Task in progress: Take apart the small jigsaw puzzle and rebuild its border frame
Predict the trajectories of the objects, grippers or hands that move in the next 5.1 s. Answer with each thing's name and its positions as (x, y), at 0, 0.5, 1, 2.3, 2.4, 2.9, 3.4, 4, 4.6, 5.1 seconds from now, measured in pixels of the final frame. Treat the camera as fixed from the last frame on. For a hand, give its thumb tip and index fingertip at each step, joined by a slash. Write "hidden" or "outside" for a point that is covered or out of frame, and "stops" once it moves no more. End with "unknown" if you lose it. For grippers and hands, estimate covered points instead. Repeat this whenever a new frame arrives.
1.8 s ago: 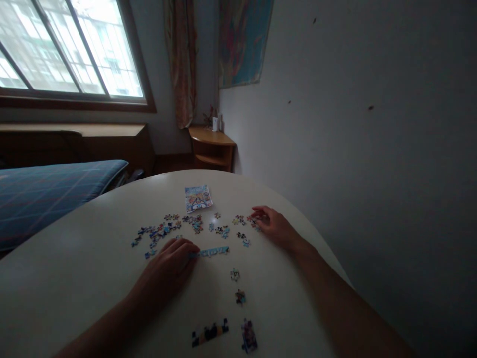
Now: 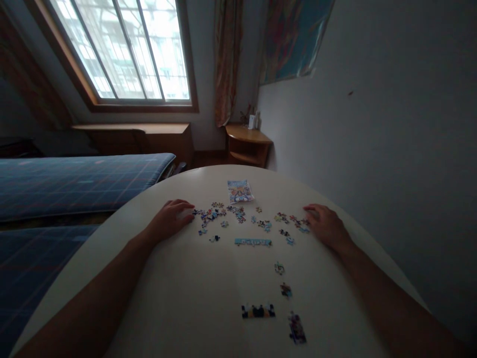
multicolored jigsaw edge piece: hidden hidden (200, 214) (243, 275) (240, 275) stops
dark blue jigsaw corner piece: (204, 225) (204, 225) (204, 225) (204, 225) (204, 225) (204, 225) (204, 225) (198, 223) (234, 298) (233, 293)
left hand: (193, 214)/(194, 208) (194, 212)/(197, 210) (199, 213)/(200, 213) (244, 276)/(242, 273) (241, 269)/(239, 267) (204, 216)/(202, 215) (201, 216)/(201, 214) (199, 215)/(198, 211) (235, 302)/(243, 288) (223, 228)/(223, 226)

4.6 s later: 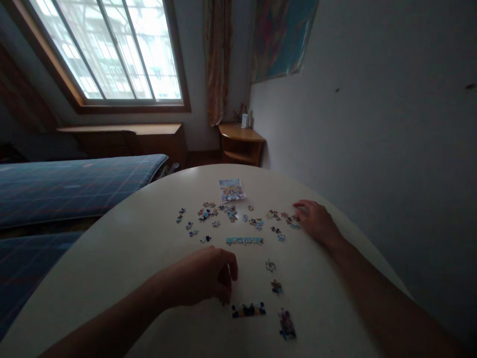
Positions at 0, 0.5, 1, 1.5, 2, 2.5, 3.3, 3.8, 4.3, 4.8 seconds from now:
blue and yellow jigsaw edge piece: (203, 218) (203, 217) (204, 216) (204, 215) (207, 216) (233, 250) (224, 279) (227, 281) (222, 285) (224, 290)
left hand: (226, 302)/(234, 287) (214, 228)/(215, 226) (208, 218)/(212, 215) (209, 216)/(210, 217) (209, 216)/(213, 215) (236, 247)/(225, 249) (222, 283)/(224, 285) (227, 281)/(226, 282) (221, 285)/(217, 275) (220, 291)/(216, 275)
right hand: (297, 210)/(293, 206) (297, 210)/(293, 206) (297, 210)/(293, 206) (297, 211)/(293, 206) (298, 203)/(294, 198) (233, 265)/(230, 246) (247, 321)/(243, 309) (231, 290)/(229, 282) (236, 307)/(229, 308) (232, 312)/(225, 315)

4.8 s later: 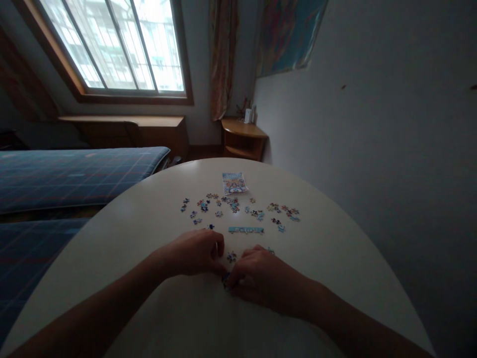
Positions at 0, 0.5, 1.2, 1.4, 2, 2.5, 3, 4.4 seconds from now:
left hand: (223, 274)/(219, 260) (222, 272)/(218, 261) (221, 273)/(219, 259) (221, 275)/(217, 261) (204, 210)/(207, 208) (216, 218)/(221, 212) (217, 217)/(222, 206) (215, 213)/(219, 207)
right hand: (234, 292)/(228, 295) (233, 291)/(227, 282) (232, 292)/(239, 293) (231, 299)/(236, 298) (265, 221)/(261, 219) (303, 201)/(303, 196) (285, 196)/(283, 193) (234, 215)/(230, 208)

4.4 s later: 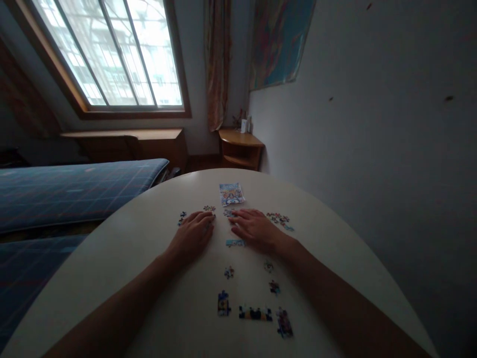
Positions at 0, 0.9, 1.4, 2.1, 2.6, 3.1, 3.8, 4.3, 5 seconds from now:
dark greenish jigsaw edge piece: (214, 228) (214, 228) (214, 228) (214, 228) (213, 227) (215, 227) (225, 229) (237, 229) (274, 268)
left hand: (212, 226)/(216, 219) (209, 229)/(214, 223) (210, 232)/(212, 221) (205, 228)/(209, 222) (210, 230)/(211, 228) (210, 230)/(210, 231) (224, 233)/(220, 232) (227, 242)/(229, 235) (251, 347)/(285, 310)
right hand: (231, 228)/(227, 220) (244, 215)/(240, 219) (250, 214)/(246, 220) (252, 210)/(247, 220) (251, 210)/(246, 220) (251, 210)/(247, 221) (231, 231)/(227, 226) (241, 228)/(236, 226) (279, 267)/(270, 264)

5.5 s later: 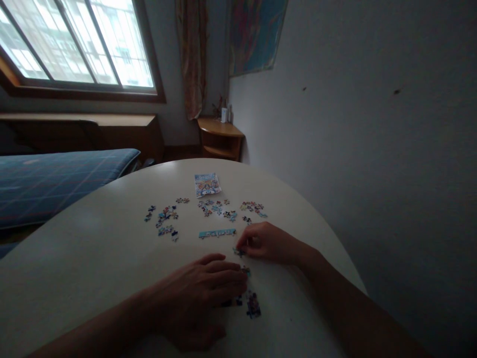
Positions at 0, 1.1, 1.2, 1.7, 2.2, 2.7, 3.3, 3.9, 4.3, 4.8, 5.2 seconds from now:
brownish patterned jigsaw edge piece: hidden hidden hidden (253, 212) (251, 214) (240, 248) (239, 254) stops
left hand: (223, 337)/(256, 294) (228, 294)/(240, 250) (228, 294)/(239, 251) (229, 306)/(247, 266) (231, 322)/(250, 275) (229, 322)/(246, 276) (227, 319)/(247, 277) (227, 321)/(246, 278) (228, 308)/(246, 277) (217, 298)/(243, 278) (218, 298)/(242, 278)
right hand: (246, 251)/(237, 251) (252, 210)/(251, 208) (249, 210)/(248, 206) (251, 213)/(252, 213) (250, 215)/(248, 213) (244, 246)/(238, 246) (244, 252)/(237, 254) (245, 257)/(237, 258) (245, 256)/(235, 255) (250, 281)/(243, 277) (242, 260)/(240, 257)

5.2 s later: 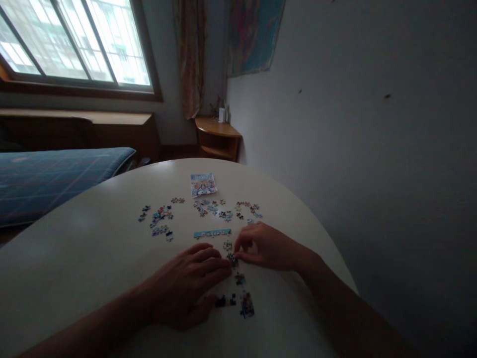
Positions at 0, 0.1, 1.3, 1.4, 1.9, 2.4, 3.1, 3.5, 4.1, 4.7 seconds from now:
left hand: (211, 298)/(237, 278) (212, 297)/(237, 278) (210, 298)/(236, 274) (211, 298)/(237, 274) (212, 300)/(237, 277) (212, 302)/(237, 279) (212, 300)/(238, 277) (217, 306)/(238, 276) (214, 316)/(241, 271) (215, 311)/(238, 269)
right hand: (236, 259)/(235, 257) (235, 248)/(231, 246) (238, 245)/(236, 243) (238, 245)/(234, 242) (234, 247)/(234, 243) (236, 250)/(236, 246) (234, 252)/(232, 249) (234, 249)/(231, 252) (241, 257)/(238, 257) (250, 301)/(251, 283)

